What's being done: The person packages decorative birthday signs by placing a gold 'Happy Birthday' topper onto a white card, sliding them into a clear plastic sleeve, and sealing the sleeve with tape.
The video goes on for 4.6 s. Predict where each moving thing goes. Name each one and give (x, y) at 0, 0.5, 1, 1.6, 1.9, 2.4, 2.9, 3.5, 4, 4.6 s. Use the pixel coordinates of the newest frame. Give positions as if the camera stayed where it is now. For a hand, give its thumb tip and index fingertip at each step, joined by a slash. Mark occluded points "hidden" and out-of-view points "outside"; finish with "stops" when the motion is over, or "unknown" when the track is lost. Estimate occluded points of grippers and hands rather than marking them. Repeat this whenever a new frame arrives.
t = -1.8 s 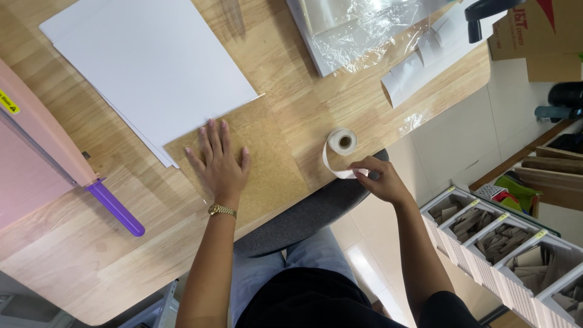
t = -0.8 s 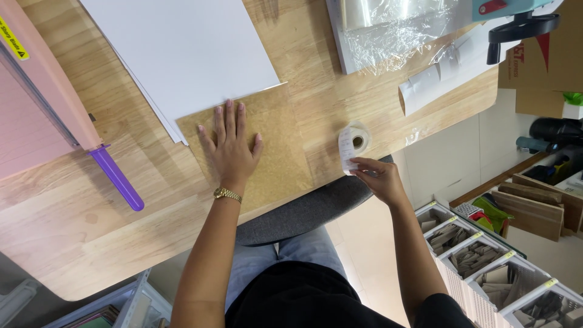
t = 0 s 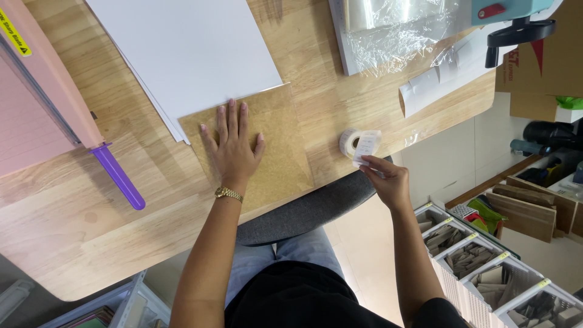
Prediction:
small white sticker: hidden hidden hidden hidden hidden hidden hidden hidden (260, 111) (242, 120)
left hand: (259, 135)/(245, 104) (259, 136)/(244, 104) (259, 135)/(244, 103) (258, 136)/(250, 106) (258, 136)/(251, 106) (259, 134)/(248, 105) (258, 134)/(247, 105) (257, 136)/(250, 106) (259, 136)/(238, 106) (260, 139)/(230, 104)
right hand: (363, 168)/(363, 158) (363, 136)/(364, 132) (364, 122)/(364, 120) (340, 113)/(337, 122) (319, 106)/(317, 102) (471, 107)/(473, 107) outside (450, 106)/(450, 108) (261, 113)/(271, 97) (244, 120)/(248, 106)

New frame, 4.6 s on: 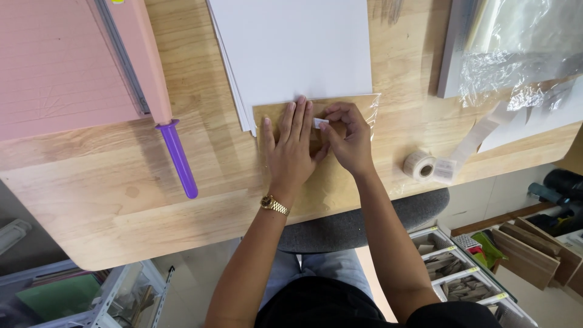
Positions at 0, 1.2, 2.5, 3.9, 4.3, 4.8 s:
sleeved card with gold birthday topper: (316, 159) (316, 159) (380, 188) outside outside outside
white backing card: (296, 50) (296, 50) (296, 50) (296, 50) (286, 85) (302, 93)
small white sticker: (320, 123) (318, 120) (371, 138) hidden hidden hidden
left hand: (328, 145)/(311, 102) (326, 150)/(307, 102) (424, 238)/(391, 173) outside outside outside
right hand: (321, 123)/(331, 109) (312, 120)/(343, 108) (402, 180)/(406, 170) (314, 102)/(332, 80) (314, 124)/(327, 103) (345, 119)/(354, 94)

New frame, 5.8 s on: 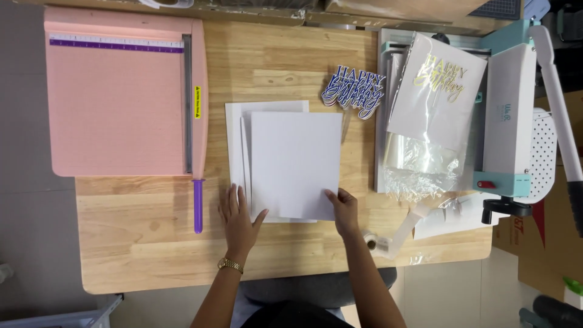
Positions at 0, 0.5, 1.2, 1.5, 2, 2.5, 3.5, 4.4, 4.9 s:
white backing card: (296, 165) (286, 200) (280, 201) (281, 201) (285, 192) stops
blue Happy Birthday topper: (354, 88) (354, 88) (342, 86) (342, 87) (339, 127) (291, 178) (289, 182) stops
left hand: (267, 210)/(241, 188) (249, 220)/(246, 211) (243, 225)/(242, 227) (242, 227)/(238, 224) (262, 234)/(261, 207) (270, 215)/(269, 191) (292, 218)/(291, 183) (354, 248)/(374, 233) (423, 241)/(418, 222)
right hand: (325, 191)/(326, 190) (315, 225)/(323, 212) (345, 123)/(349, 122) (347, 123)/(351, 122) (333, 168)/(338, 168) (287, 219)/(292, 218) (306, 239)/(318, 232) (423, 253)/(432, 246) (422, 234)/(425, 232)

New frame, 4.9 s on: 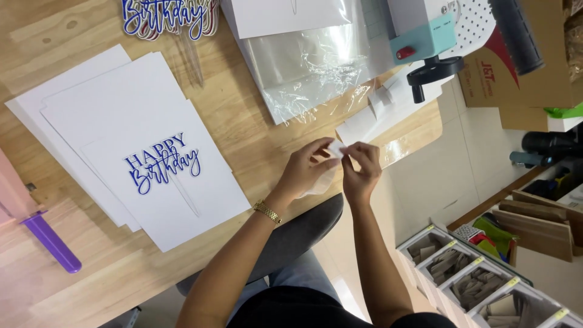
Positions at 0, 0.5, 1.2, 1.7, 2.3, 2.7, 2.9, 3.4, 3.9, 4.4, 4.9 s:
small piece of tape: hidden (345, 166) (344, 168) (365, 168) (251, 189) (215, 195) (203, 197) (197, 195) (196, 202) (185, 193) (184, 194)
left hand: (340, 162)/(332, 140) (348, 179)/(349, 153) (339, 166)/(349, 161) (338, 169)/(341, 153) (192, 214)/(179, 191) (195, 209)/(173, 180) (195, 213)/(175, 183) (194, 219)/(170, 185) (193, 217)/(172, 184) stops
right hand: (341, 151)/(342, 149) (350, 165)/(349, 167) (342, 174)/(350, 163) (366, 167)/(372, 167) (250, 193)/(254, 178) (212, 197)/(214, 195) (201, 197)/(204, 196) (201, 196)/(202, 194) (194, 203)/(198, 199) (188, 195)/(189, 190) (187, 194)/(189, 189)

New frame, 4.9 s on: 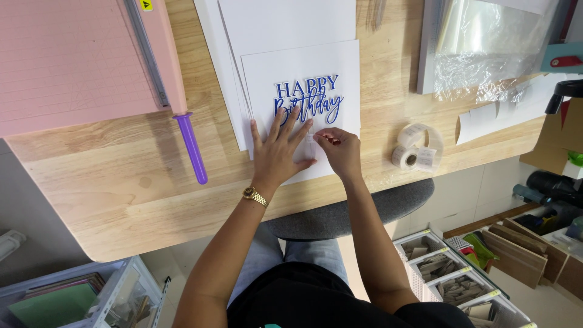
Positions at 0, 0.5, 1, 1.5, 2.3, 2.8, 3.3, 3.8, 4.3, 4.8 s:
left hand: (317, 160)/(313, 121) (317, 160)/(313, 121) (318, 161)/(313, 121) (317, 159)/(313, 120) (318, 159)/(314, 119) (319, 162)/(323, 130) (315, 194)/(319, 162) (330, 319)/(338, 296) outside/(336, 316) outside/(236, 303)
right hand: (315, 138)/(316, 134) (312, 139)/(316, 136) (313, 139)/(316, 136) (316, 136)/(322, 131) (309, 139)/(316, 141) (355, 204)/(358, 209) (355, 270)/(353, 279) outside outside outside

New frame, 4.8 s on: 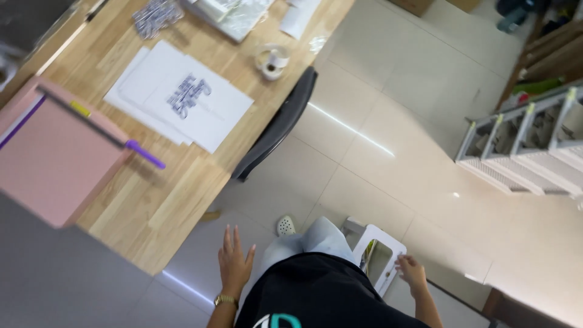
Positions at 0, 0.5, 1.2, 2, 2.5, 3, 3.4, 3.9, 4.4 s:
clear plastic sleeve: hidden hidden hidden hidden hidden outside outside outside (218, 31)
left hand: (254, 246)/(236, 227) (225, 192)/(199, 180) (211, 145)/(196, 154) (259, 33)/(249, 7) (243, 0)/(243, 6) outside (225, 19)/(216, 19) (267, 38)/(248, 10) (212, 79)/(220, 75)
right hand: (400, 256)/(397, 258) (326, 199)/(328, 194) (245, 95)/(247, 86) outside/(271, 3) (271, 5)/(260, 2) outside (263, 5)/(261, 5) outside outside

